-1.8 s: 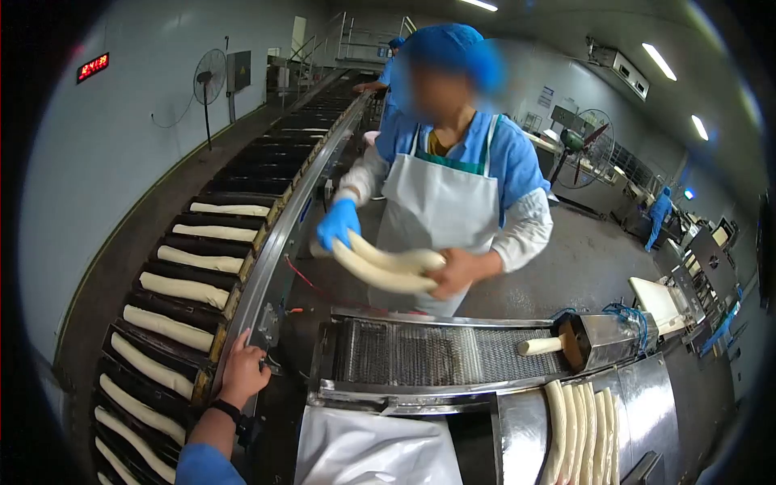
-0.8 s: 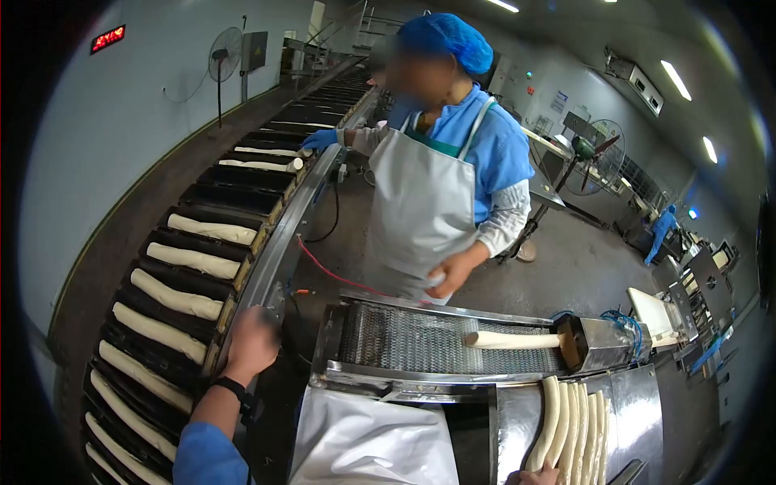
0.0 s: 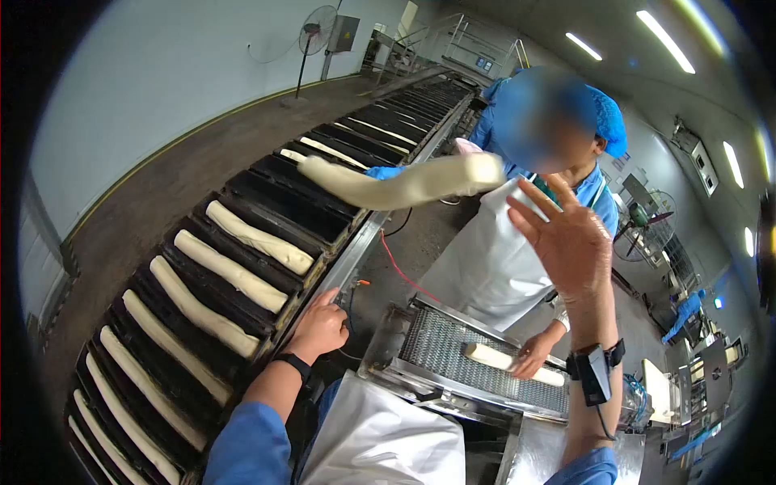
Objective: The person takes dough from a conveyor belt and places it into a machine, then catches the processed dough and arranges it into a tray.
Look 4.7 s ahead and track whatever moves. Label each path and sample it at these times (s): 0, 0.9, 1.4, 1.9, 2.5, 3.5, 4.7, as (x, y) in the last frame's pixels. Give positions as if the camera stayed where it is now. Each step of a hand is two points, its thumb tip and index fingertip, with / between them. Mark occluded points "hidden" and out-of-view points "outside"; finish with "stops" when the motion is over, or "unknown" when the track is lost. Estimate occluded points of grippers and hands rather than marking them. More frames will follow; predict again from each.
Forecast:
long white dough log: (400, 186) (329, 196) (329, 196) (329, 196) (329, 196) hidden hidden
long white dough log: hidden (565, 377) (565, 377) (549, 372) (547, 434) (555, 482) (555, 482)
right hand: (563, 218)/(536, 181) (553, 484)/(572, 479) (545, 439)/(561, 426) (504, 368)/(503, 355) outside/(553, 484) (554, 467)/(567, 463) (547, 445)/(563, 441)

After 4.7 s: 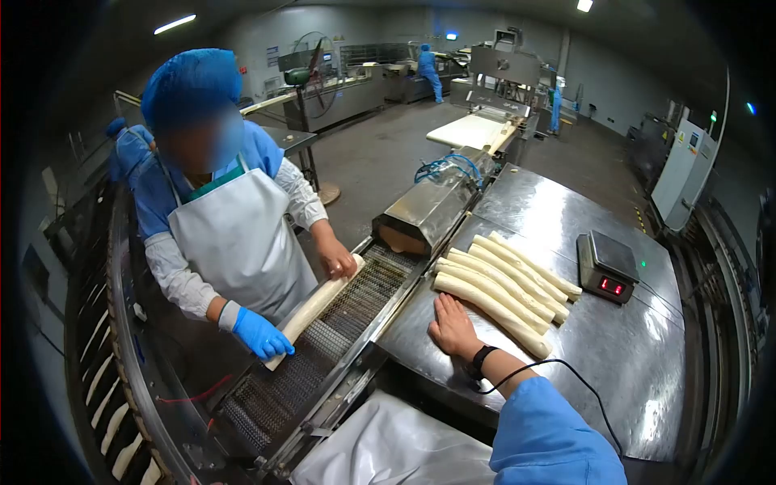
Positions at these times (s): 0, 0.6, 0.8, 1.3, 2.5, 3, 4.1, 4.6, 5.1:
long white dough log: hidden hidden hidden hidden (383, 250) (383, 250) (356, 281) (394, 301) (470, 313)
right hand: (432, 323)/(439, 299) (426, 316)/(432, 297) (414, 313)/(417, 294) (381, 306)/(385, 285) (373, 302)/(382, 279) (376, 297)/(381, 270) (336, 314)/(333, 310) (443, 327)/(445, 309) (497, 342)/(502, 322)

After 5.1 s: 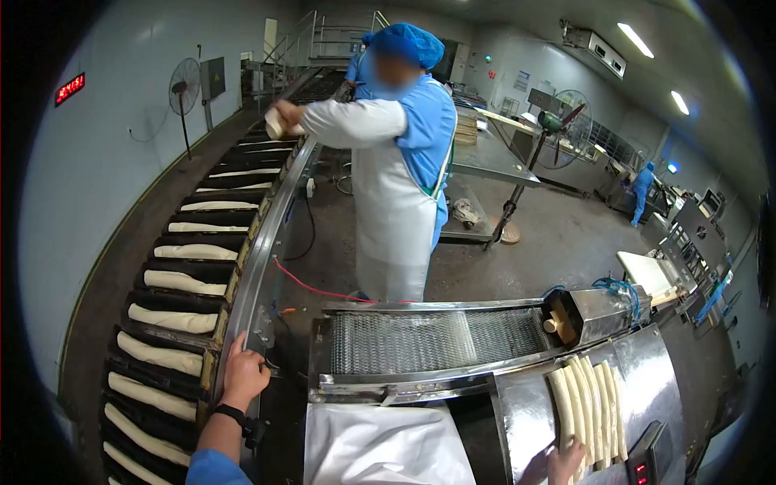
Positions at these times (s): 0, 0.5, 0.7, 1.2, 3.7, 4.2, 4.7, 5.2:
long white dough log: (564, 415) (563, 405) (563, 406) (554, 402) (554, 402) (554, 402) (514, 338) (359, 136)
left hand: (262, 368)/(260, 364) (261, 358)/(260, 354) (260, 362)/(260, 359) (267, 323)/(267, 320) unknown
right hand: (559, 448)/(576, 437) (573, 421)/(581, 410) (555, 421)/(565, 406) (559, 394)/(572, 386) unknown

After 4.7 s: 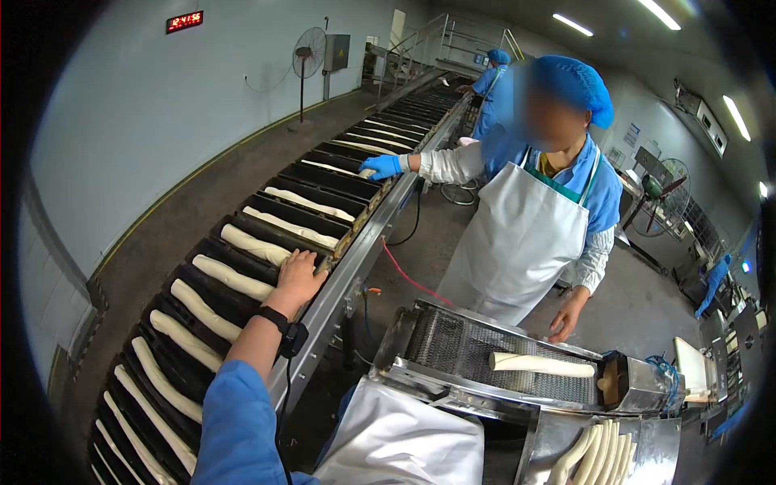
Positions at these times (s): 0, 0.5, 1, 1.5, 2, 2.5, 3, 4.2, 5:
long white dough log: (560, 423) (452, 203) (297, 204) (293, 221) (284, 230) (254, 253) (231, 271) stops

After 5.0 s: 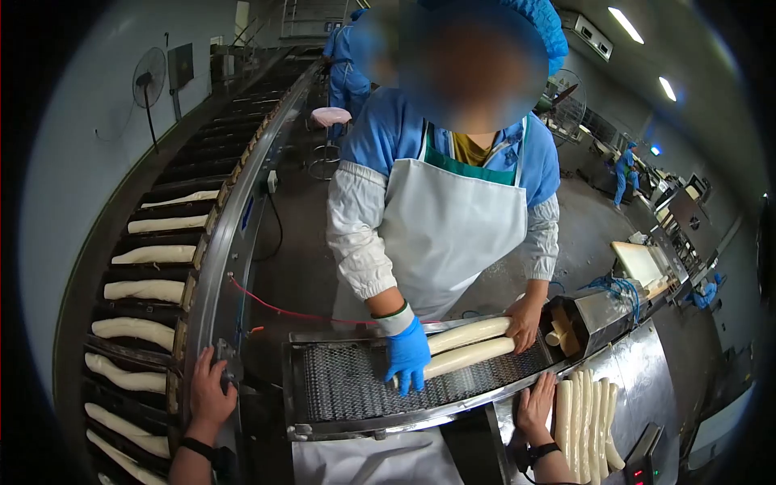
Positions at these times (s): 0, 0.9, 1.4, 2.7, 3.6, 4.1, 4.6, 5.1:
long white dough log: (553, 338) (553, 338) (506, 347) hidden (569, 437) stops
right hand: (524, 390)/(547, 372) (526, 365)/(527, 337) (490, 363)/(488, 343) unknown

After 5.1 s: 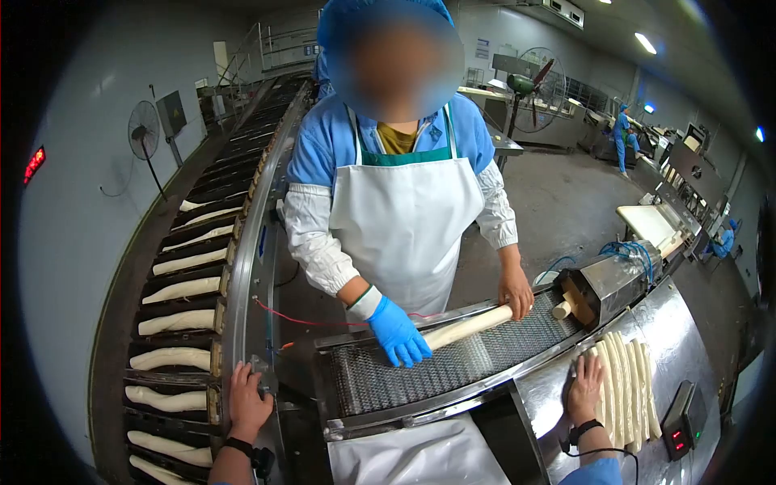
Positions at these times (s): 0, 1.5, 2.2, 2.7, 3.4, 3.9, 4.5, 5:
long white dough log: (563, 310) (524, 321) (579, 390) (581, 379) (578, 399) (578, 399) (580, 399) (553, 417)
right hand: (581, 379)/(586, 358) (484, 344)/(483, 334) (594, 444)/(610, 433) (573, 412)/(596, 381) unknown

